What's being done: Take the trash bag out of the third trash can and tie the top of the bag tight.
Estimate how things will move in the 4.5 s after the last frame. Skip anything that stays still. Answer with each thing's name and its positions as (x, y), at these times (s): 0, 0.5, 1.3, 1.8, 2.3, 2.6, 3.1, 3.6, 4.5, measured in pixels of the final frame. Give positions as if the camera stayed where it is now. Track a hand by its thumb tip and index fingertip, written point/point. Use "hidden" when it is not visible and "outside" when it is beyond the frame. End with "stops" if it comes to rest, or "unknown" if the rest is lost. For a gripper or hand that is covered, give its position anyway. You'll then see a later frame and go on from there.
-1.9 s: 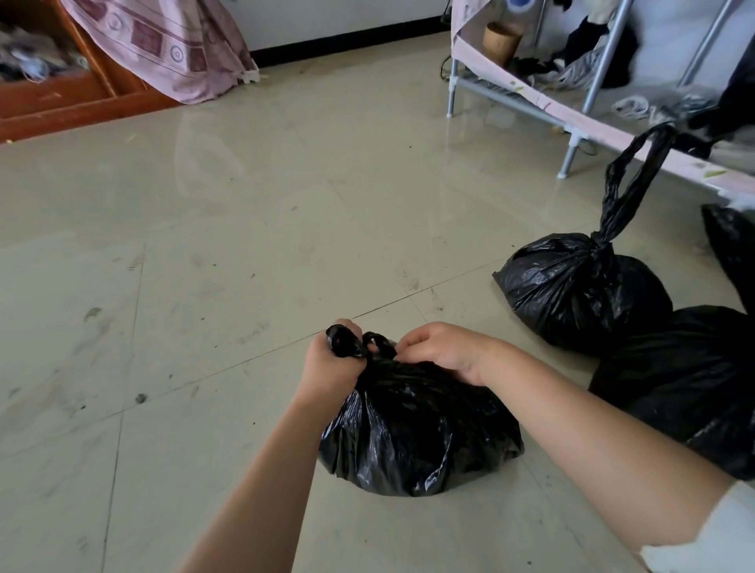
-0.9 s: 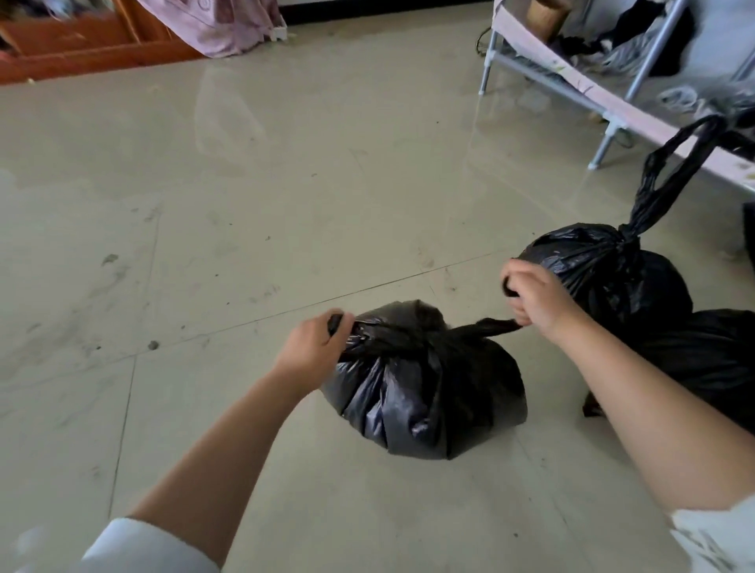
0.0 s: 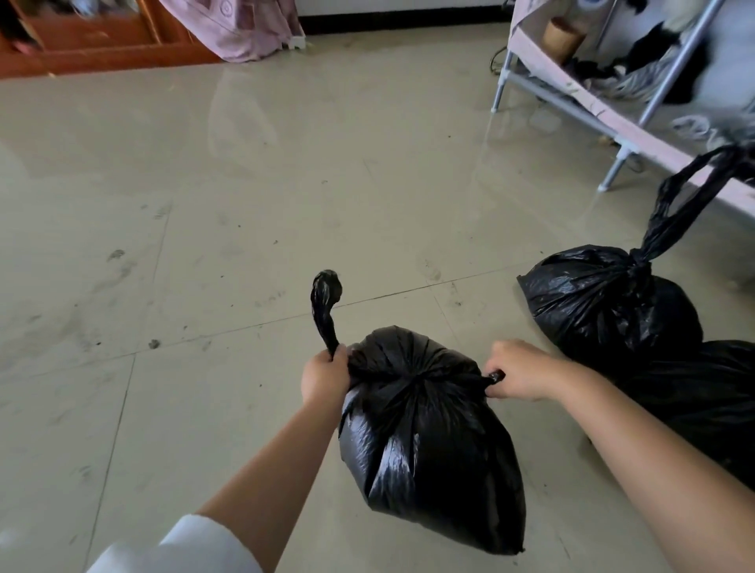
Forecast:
black trash bag: (431, 439) (438, 444) (435, 451) (445, 457) (428, 422) (435, 425) (457, 459) (443, 469) (450, 488)
left hand: (341, 344)/(349, 358) (421, 347)/(419, 363) (421, 362)/(416, 375) (415, 352)/(425, 364) (409, 368)/(413, 363) (408, 383)/(405, 383) (422, 415)/(427, 407) (395, 361)/(402, 358) (410, 378)/(413, 379)
right hand: (481, 391)/(496, 398) (474, 361)/(483, 368) (526, 357)/(512, 344) (498, 348)/(468, 348) (469, 428)/(454, 427) (494, 383)/(470, 366) (475, 403)/(456, 406) (467, 396)/(453, 406) (439, 389)/(414, 387)

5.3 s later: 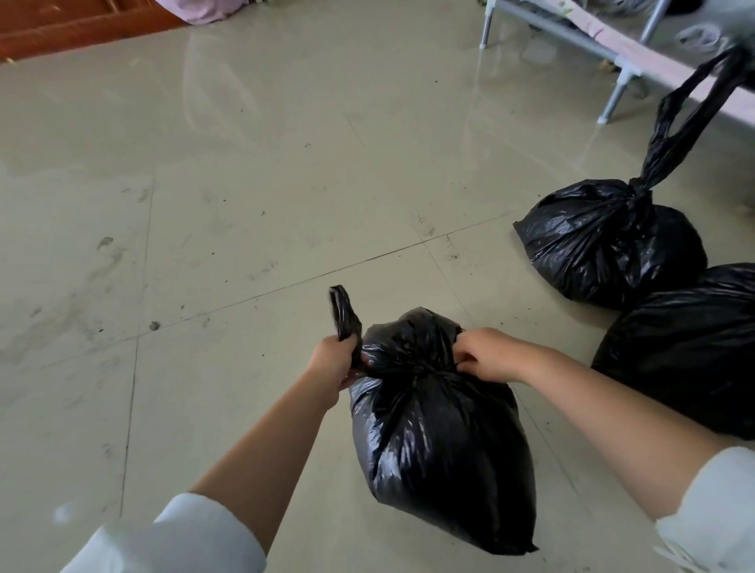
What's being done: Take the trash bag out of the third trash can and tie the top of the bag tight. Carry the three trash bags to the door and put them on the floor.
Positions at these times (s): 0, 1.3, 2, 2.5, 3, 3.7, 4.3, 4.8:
black trash bag: (442, 437) (553, 309) (526, 303) (606, 176) hidden outside outside outside
black trash bag: (611, 242) (611, 242) (601, 235) (596, 154) outside outside outside outside
black trash bag: (687, 348) (752, 320) (736, 292) (750, 155) hidden outside outside outside
left hand: (357, 335)/(359, 348) (569, 135)/(585, 116) (565, 166)/(570, 167) (557, 47)/(582, 38) unknown
right hand: (455, 363)/(456, 364) (748, 126)/outside (662, 123)/(678, 120) (704, 69)/(742, 31) unknown

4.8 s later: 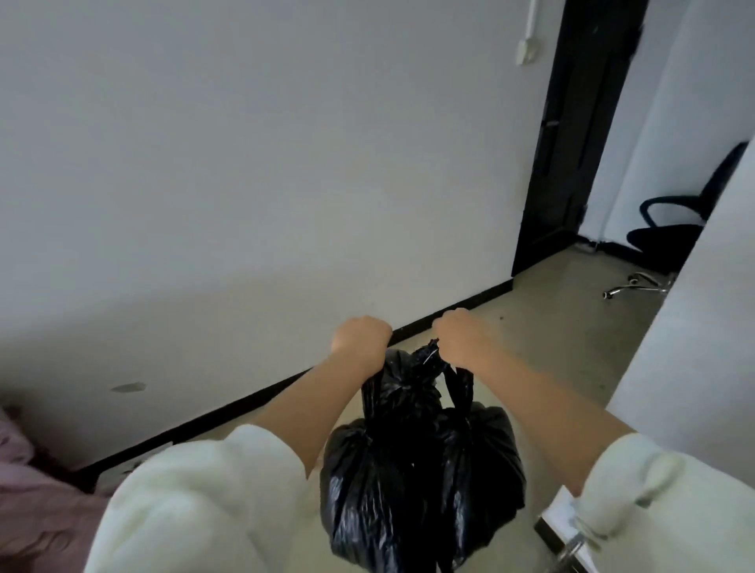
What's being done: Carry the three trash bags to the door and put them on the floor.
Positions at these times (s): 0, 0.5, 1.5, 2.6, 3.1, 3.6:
black trash bag: (368, 496) (436, 300) (496, 230) (495, 267) stops
black trash bag: (408, 392) (459, 251) (518, 223) (507, 262) stops
black trash bag: (478, 475) (484, 286) (523, 245) (529, 273) (526, 267) (525, 259)
left hand: (367, 344)/(379, 343) (445, 242)/(447, 247) (496, 232)/(498, 235) (500, 270)/(499, 271) (501, 273)/(499, 275) (489, 263)/(488, 265)
right hand: (444, 337)/(441, 338) (485, 237)/(484, 242) (530, 233)/(529, 236) (528, 265)/(527, 270) (520, 257)/(517, 260) (525, 248)/(521, 251)

